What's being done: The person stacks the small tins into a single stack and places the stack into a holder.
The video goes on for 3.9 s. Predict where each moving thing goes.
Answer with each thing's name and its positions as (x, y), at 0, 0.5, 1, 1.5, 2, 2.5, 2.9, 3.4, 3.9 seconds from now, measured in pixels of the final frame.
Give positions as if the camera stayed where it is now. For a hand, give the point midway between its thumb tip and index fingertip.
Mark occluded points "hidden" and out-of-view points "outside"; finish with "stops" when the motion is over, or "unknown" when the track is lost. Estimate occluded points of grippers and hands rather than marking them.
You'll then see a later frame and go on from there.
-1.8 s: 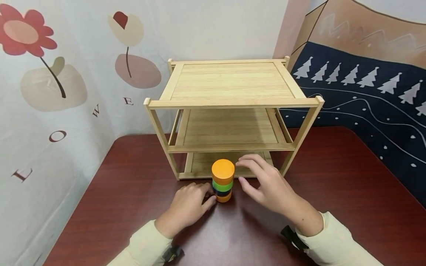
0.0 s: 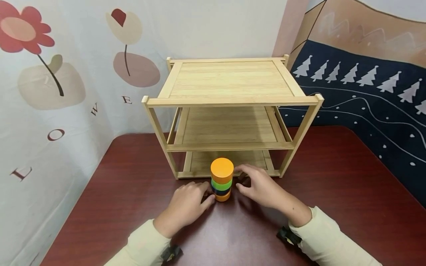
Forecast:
left hand: (207, 196) (207, 195) (206, 196) (207, 195) (207, 196) (207, 196) (208, 192) (212, 180) (212, 179)
right hand: (228, 179) (225, 184) (221, 189) (219, 193) stops

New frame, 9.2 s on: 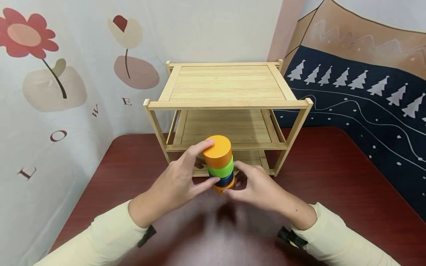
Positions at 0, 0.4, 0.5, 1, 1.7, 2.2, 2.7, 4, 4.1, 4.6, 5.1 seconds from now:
stack of small orange, green and blue tins: (220, 165) (221, 158) (221, 157) (223, 149) (223, 138) (225, 130) (224, 118) (229, 96) (229, 93) (234, 75) (227, 63)
left hand: (208, 163) (208, 154) (208, 153) (210, 144) (211, 133) (212, 125) (210, 111) (218, 83) (219, 79) (226, 59) (219, 46)
right hand: (219, 183) (220, 176) (220, 176) (221, 169) (223, 159) (224, 152) (224, 143) (225, 125) (225, 123) (228, 108) (221, 95)

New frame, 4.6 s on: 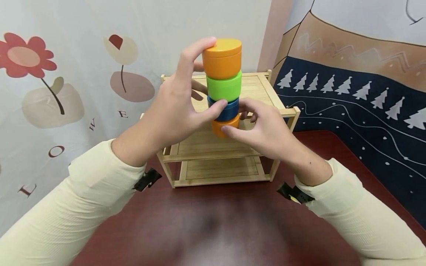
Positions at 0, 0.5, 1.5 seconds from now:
stack of small orange, green and blue tins: (224, 88) (217, 77) (215, 69)
left hand: (215, 74) (208, 62) (208, 53)
right hand: (220, 118) (213, 106) (209, 96)

